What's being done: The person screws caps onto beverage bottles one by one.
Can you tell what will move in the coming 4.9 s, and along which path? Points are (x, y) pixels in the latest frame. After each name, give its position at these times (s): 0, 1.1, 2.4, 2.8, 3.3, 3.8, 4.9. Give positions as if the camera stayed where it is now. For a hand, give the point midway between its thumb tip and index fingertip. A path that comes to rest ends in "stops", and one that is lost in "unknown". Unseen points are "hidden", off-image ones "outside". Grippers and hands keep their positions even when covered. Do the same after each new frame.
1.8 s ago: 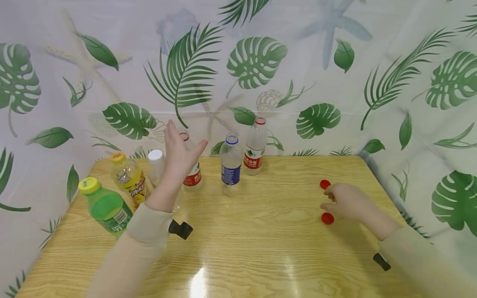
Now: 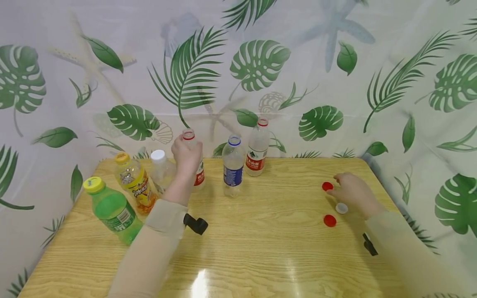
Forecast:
clear water bottle with red label: (198, 170) (202, 172) (203, 156) (206, 159) (222, 179) (234, 196) (242, 221)
left hand: (203, 140) (206, 147) (214, 138) (220, 140) (236, 160) (249, 177) (256, 203)

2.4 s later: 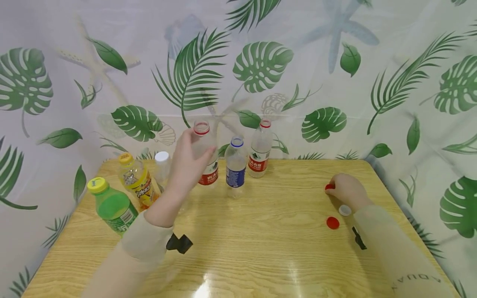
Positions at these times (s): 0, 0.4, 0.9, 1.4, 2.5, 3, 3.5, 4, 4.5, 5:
clear water bottle with red label: (206, 157) (210, 161) (226, 181) (238, 198) (244, 223) stops
red bottle cap: (329, 188) (329, 188) (329, 188) (329, 188) (329, 188) (329, 188) (329, 188) (328, 188) (323, 184) (308, 175)
left hand: (216, 139) (222, 141) (239, 161) (251, 178) (258, 204) (257, 208) (255, 208) (255, 210) (255, 213) (255, 215)
right hand: (329, 187) (328, 188) (328, 188) (328, 188) (329, 189) (329, 188) (329, 188) (329, 189) (325, 184) (312, 175)

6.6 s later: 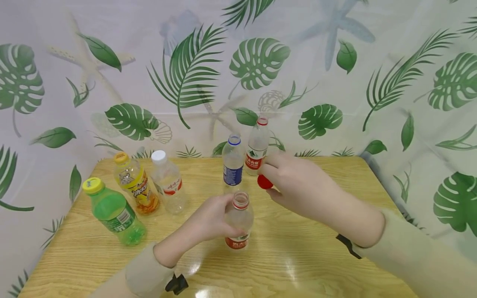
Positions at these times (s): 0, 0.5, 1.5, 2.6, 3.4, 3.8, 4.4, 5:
red bottle cap: (265, 181) (256, 191) (245, 193) (241, 199) stops
right hand: (273, 180) (268, 188) (253, 192) (247, 199) (247, 194) (250, 196) (251, 196) (254, 198)

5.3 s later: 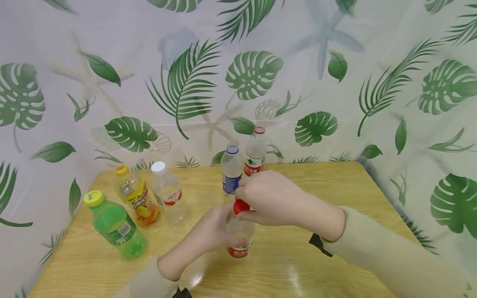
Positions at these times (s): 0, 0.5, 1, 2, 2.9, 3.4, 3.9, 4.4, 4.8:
clear water bottle with red label: (240, 231) (239, 237) (239, 237) (243, 233) (226, 224) (209, 219) (192, 216) (179, 215) (174, 217)
red bottle cap: (241, 207) (241, 211) (241, 211) (244, 208) (223, 198) (201, 194) (183, 191) (167, 192) (162, 195)
left hand: (256, 219) (255, 219) (255, 220) (253, 221) (237, 215) (219, 211) (203, 207) (190, 205) (186, 206)
right hand: (252, 206) (251, 209) (250, 210) (250, 206) (259, 202) (271, 199) (280, 200) (286, 203) (288, 206)

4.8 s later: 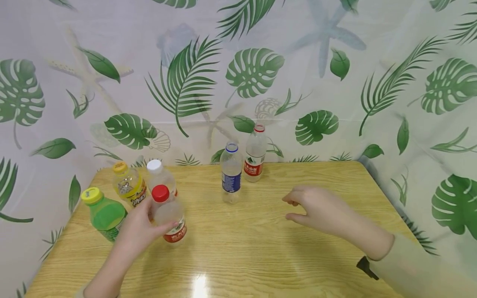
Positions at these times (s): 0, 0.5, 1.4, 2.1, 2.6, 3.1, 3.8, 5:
clear water bottle with red label: (169, 216) (163, 219) (159, 219) (153, 217) stops
red bottle cap: (160, 193) (152, 196) (147, 197) (143, 195) stops
left hand: (184, 204) (178, 208) (173, 206) (164, 185) (174, 158) (209, 156) (225, 153) (233, 162)
right hand: (287, 206) (291, 207) (304, 214) (307, 216) (308, 216) (317, 215) (332, 212) (346, 206)

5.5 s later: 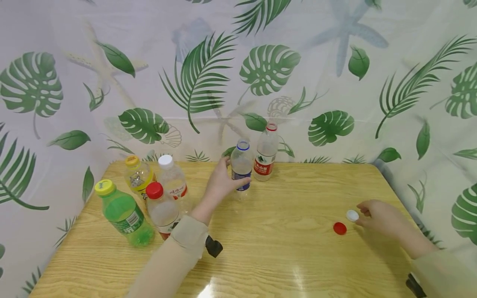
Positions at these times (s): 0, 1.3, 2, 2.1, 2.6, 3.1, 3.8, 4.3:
clear water bottle with blue label: (241, 170) (241, 170) (240, 170) (240, 171) (240, 172) (246, 173) (257, 190) (254, 204)
left hand: (247, 165) (251, 169) (251, 171) (251, 171) (251, 173) (256, 174) (266, 191) (264, 202)

